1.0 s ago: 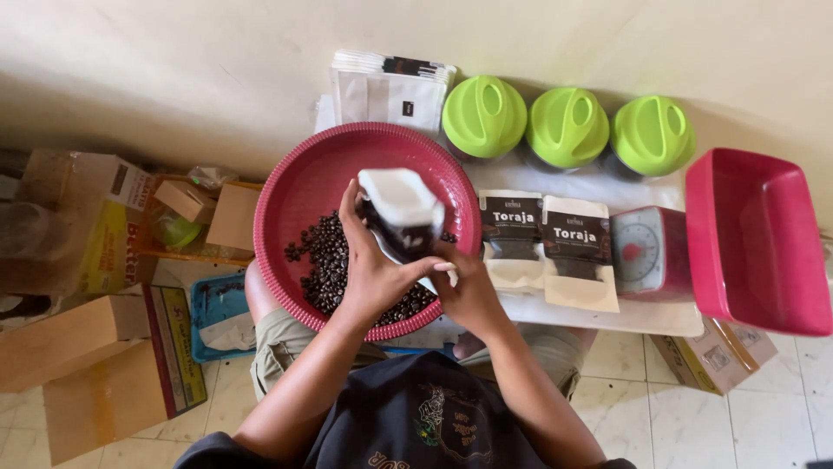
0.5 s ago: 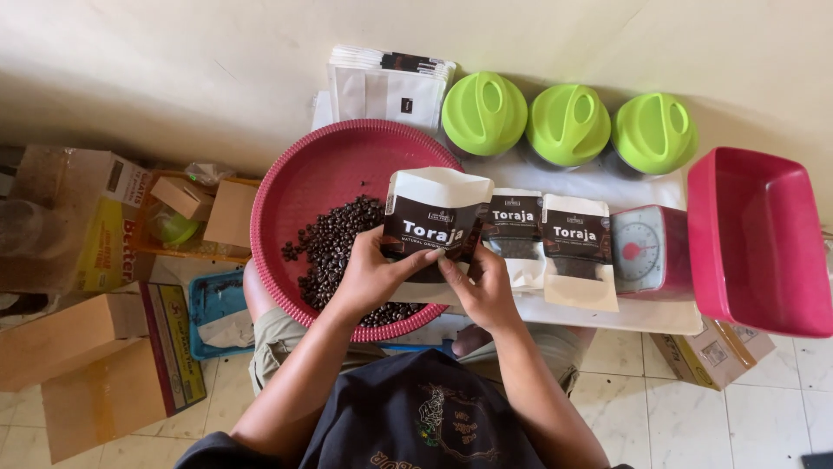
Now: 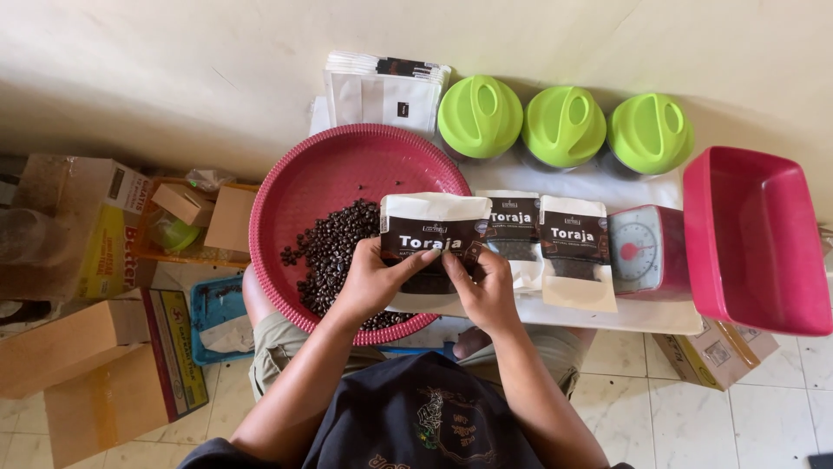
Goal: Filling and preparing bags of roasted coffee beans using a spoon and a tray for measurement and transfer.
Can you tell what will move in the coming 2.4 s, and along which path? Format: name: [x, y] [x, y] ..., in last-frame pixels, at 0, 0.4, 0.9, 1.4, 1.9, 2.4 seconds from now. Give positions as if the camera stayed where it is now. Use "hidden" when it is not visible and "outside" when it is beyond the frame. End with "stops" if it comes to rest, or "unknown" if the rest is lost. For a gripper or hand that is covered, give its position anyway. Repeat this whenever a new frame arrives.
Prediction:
black and white Toraja coffee pouch: [433, 248] [439, 255] [442, 271] [441, 285] [439, 291] [441, 293]

